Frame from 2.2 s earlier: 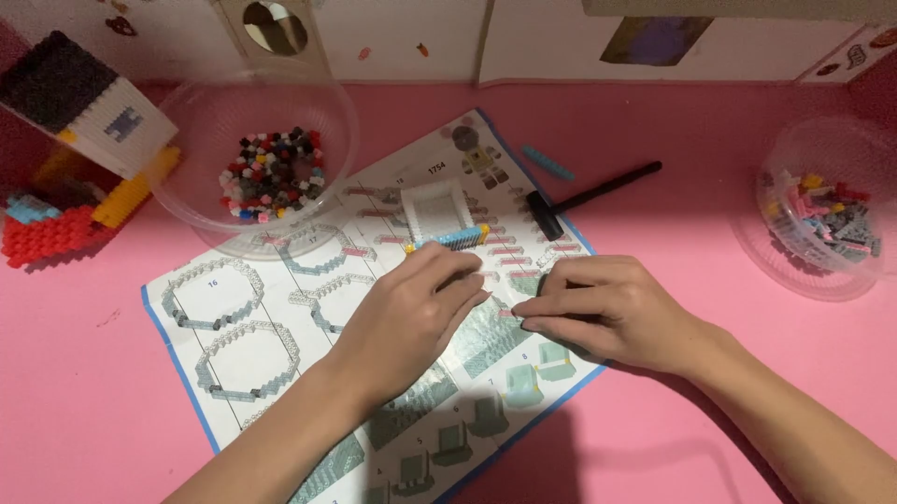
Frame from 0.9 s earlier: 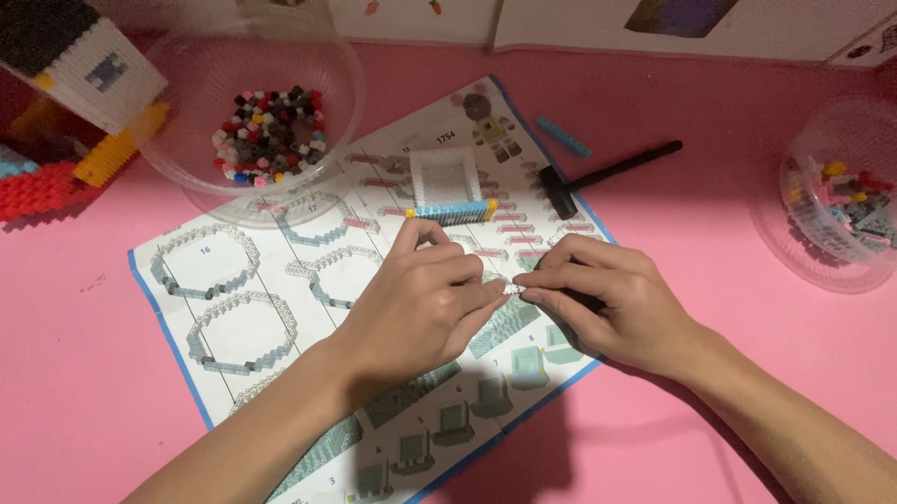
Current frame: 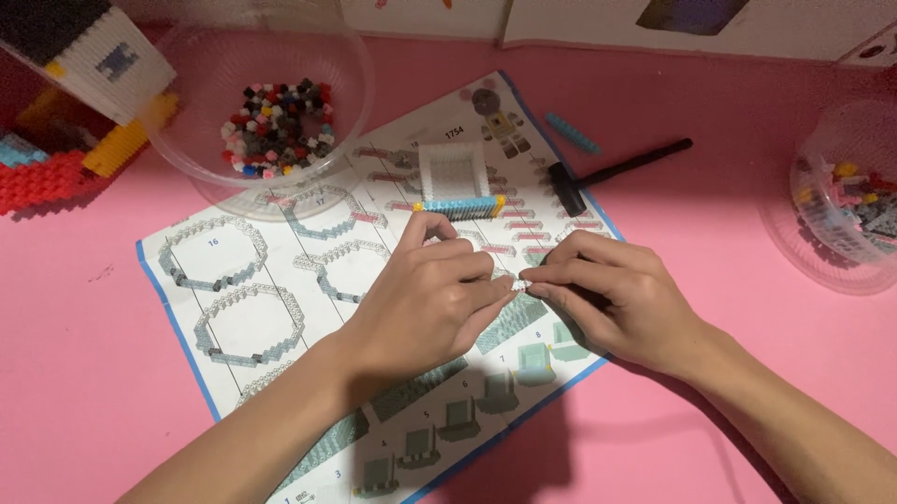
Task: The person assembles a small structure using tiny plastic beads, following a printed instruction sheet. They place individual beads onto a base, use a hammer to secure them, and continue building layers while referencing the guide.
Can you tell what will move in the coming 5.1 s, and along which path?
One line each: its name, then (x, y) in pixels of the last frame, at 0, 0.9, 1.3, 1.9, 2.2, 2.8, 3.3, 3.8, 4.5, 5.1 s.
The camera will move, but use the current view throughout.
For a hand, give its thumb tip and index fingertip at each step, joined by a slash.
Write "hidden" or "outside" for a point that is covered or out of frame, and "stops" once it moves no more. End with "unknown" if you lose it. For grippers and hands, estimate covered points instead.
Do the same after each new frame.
white bead strip: (516, 286) (522, 284) (521, 283) (524, 282) (522, 282) (516, 286) (512, 289) (506, 297) stops
left hand: (519, 288)/(499, 297) (514, 285)/(485, 299) (513, 288)/(484, 299) (513, 289)/(482, 301) (511, 287)/(480, 301) (509, 277)/(515, 273) (503, 278)/(490, 283) (280, 138)/(273, 128) (268, 44)/(273, 81) (328, 167)/(299, 156)
right hand: (536, 289)/(523, 279) (591, 246)/(584, 226) (569, 276)/(560, 263) (555, 282)/(544, 270) (547, 278)/(544, 268) (515, 303)/(543, 300) (528, 292)/(532, 284) (536, 297)/(533, 294) stops

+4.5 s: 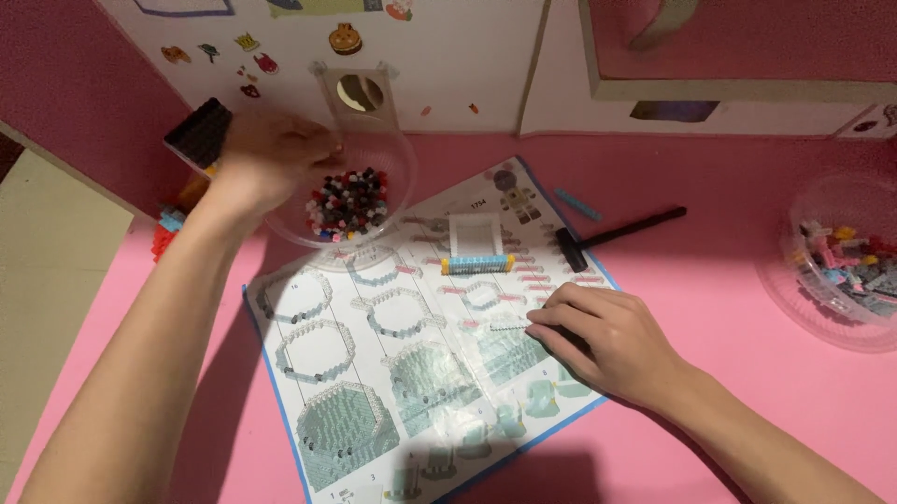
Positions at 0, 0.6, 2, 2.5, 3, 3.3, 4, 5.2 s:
white bead strip: (509, 325) (510, 325) (512, 328) (511, 327) (512, 328) (511, 329) (511, 328) (528, 321)
left hand: (338, 130)/(340, 154) (375, 216)/(354, 208) (355, 226)/(346, 214) (365, 228)/(349, 217) (367, 217)/(357, 214) (355, 207)/(352, 207) (374, 214)/(367, 215) (508, 325)/(503, 301)
right hand: (534, 322)/(534, 321) (535, 325)/(531, 319) (535, 328)/(531, 320) (534, 328)/(530, 320) (535, 329)/(531, 321) (536, 330)/(530, 322) (536, 329)/(531, 321) (587, 308)/(580, 284)

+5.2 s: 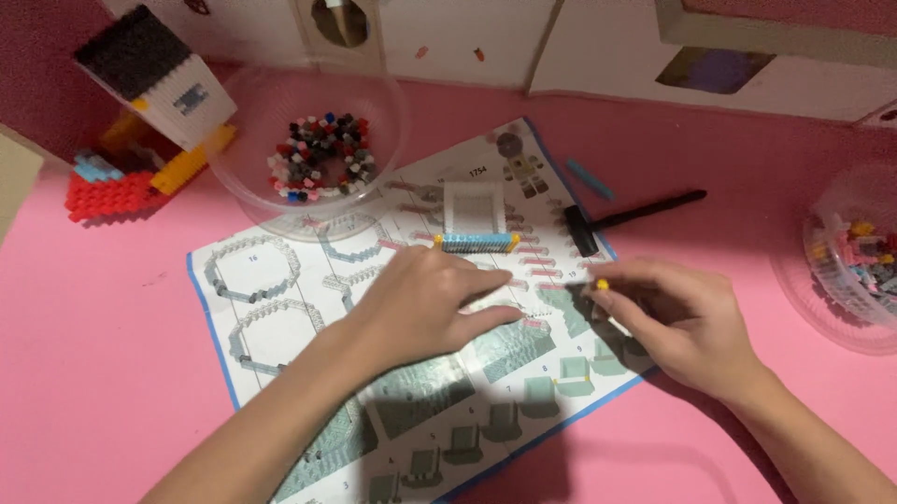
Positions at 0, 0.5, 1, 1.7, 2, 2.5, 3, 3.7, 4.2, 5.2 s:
small yellow bead: (601, 284) (583, 293) (565, 302) (563, 310) (566, 312) (565, 307) (560, 309) (560, 309) (565, 310) (535, 300)
left hand: (518, 316)/(510, 288) (527, 321)/(506, 331) (527, 319)/(486, 338) (519, 311)/(473, 345) (520, 314)/(475, 349) (524, 315)/(466, 349) stops
right hand: (601, 300)/(595, 274) (581, 317)/(567, 304) (586, 324)/(568, 298) (573, 317)/(559, 300) (571, 318)/(565, 308) (574, 313)/(567, 302) (571, 317)/(562, 304) (571, 316)/(561, 306) (577, 316)/(563, 304) (561, 332)/(554, 305)

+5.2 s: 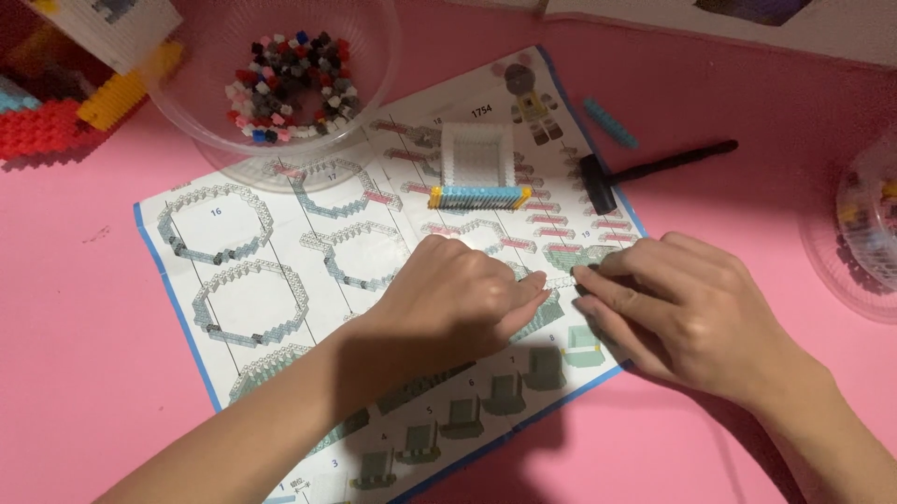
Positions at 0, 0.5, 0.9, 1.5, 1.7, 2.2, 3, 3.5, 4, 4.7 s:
small yellow bead: (552, 267) (535, 261) (522, 287) (553, 314) (581, 319) (603, 281) (594, 275) (590, 274) (591, 271) hidden
left hand: (543, 292)/(471, 324) (541, 319)/(504, 333) (501, 177)/(587, 220) (496, 211)/(610, 199) (535, 254)/(633, 228) (556, 289)/(530, 286) (556, 304)/(532, 276) (552, 296)/(518, 276) stops
right hand: (582, 304)/(575, 274) (570, 281)/(553, 260) (609, 296)/(619, 251) (571, 332)/(562, 307) (591, 332)/(586, 304) (605, 294)/(604, 273) (606, 286)/(591, 267) (602, 282)/(587, 268) (606, 278)/(588, 267) (588, 301)/(584, 265)

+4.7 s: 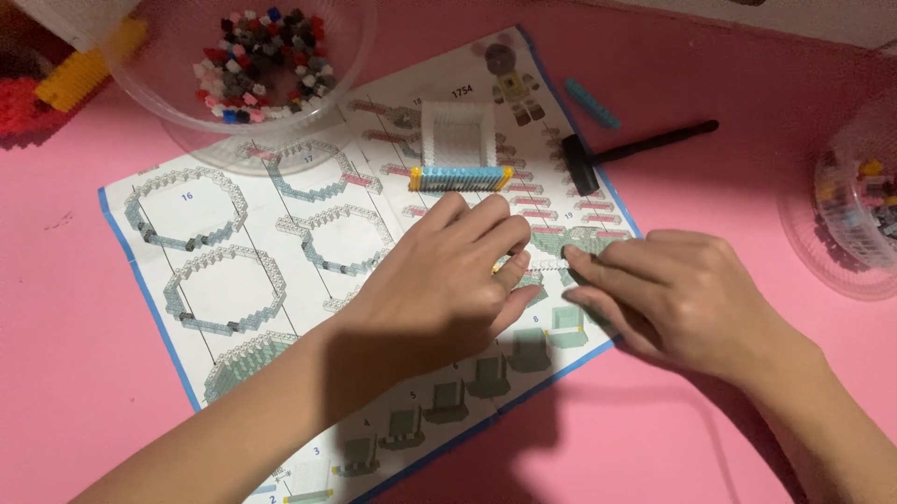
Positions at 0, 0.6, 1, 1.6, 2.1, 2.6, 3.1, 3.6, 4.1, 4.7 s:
white, blue and yellow bead structure: (458, 147) (458, 147) (458, 147) (472, 156) (467, 158) (468, 154) (476, 158) (479, 155) (486, 161) (518, 209)
white bead strip: (544, 263) (544, 251) (484, 173) (490, 181) (487, 182) (487, 180) (496, 180) (496, 177) (503, 180) (524, 184)
left hand: (537, 292)/(500, 271) (512, 254)/(482, 255) (434, 176)/(429, 164) (447, 200)/(461, 173) (460, 191)/(456, 173) (451, 186)/(450, 183) (472, 198)/(477, 171) (485, 206)/(476, 166) (483, 218)/(491, 161) (487, 219)/(502, 170)
right hand: (573, 292)/(568, 257) (581, 268)/(586, 251) (536, 178)/(534, 173) (528, 186)/(529, 176) (527, 190)/(536, 181) (523, 186)/(532, 177) (531, 183)/(537, 181) (523, 189)/(527, 175) (538, 185)/(535, 175) (512, 255)/(552, 170)

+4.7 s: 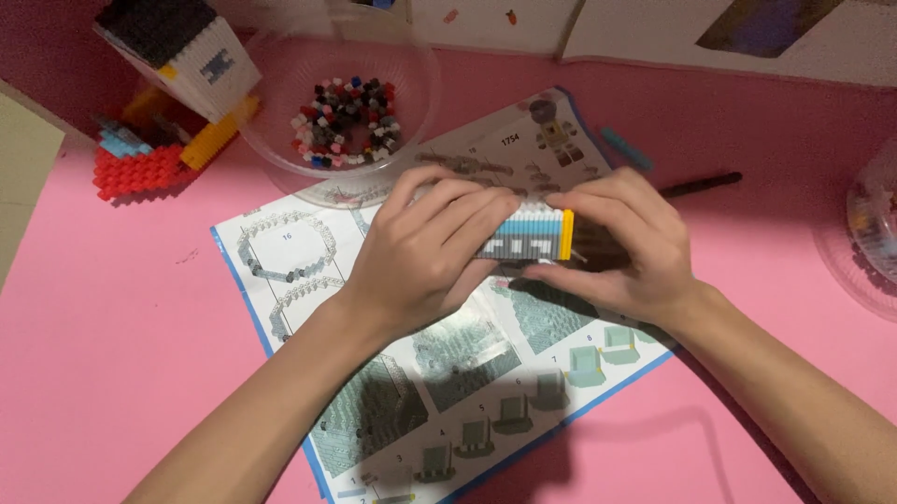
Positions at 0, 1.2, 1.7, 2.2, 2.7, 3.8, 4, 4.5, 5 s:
black toy hammer: (673, 190) (673, 190) (691, 191) (692, 179) (681, 237) (738, 204) (644, 260) (661, 242) (696, 220)
white, blue and yellow bead structure: (526, 234) (532, 240) (537, 244) (551, 254) stops
white bead strip: (533, 213) (541, 219) (542, 265) (571, 258) stops
printed instruction sheet: (448, 286) (450, 290) (477, 291) (475, 294) (468, 287) stops
left hand: (501, 244)/(513, 202) (535, 264)/(526, 210) (513, 282)/(532, 201) (534, 319)/(557, 196) (544, 338)/(554, 202) (552, 334)/(557, 202) stops
right hand: (526, 275)/(557, 201) (544, 297)/(568, 203) (724, 212)/(721, 174) (739, 182)/(742, 179) (710, 185)/(764, 250) (747, 165)/(753, 237) (671, 203)/(723, 253) (702, 186)/(734, 248) (740, 166)/(771, 240)

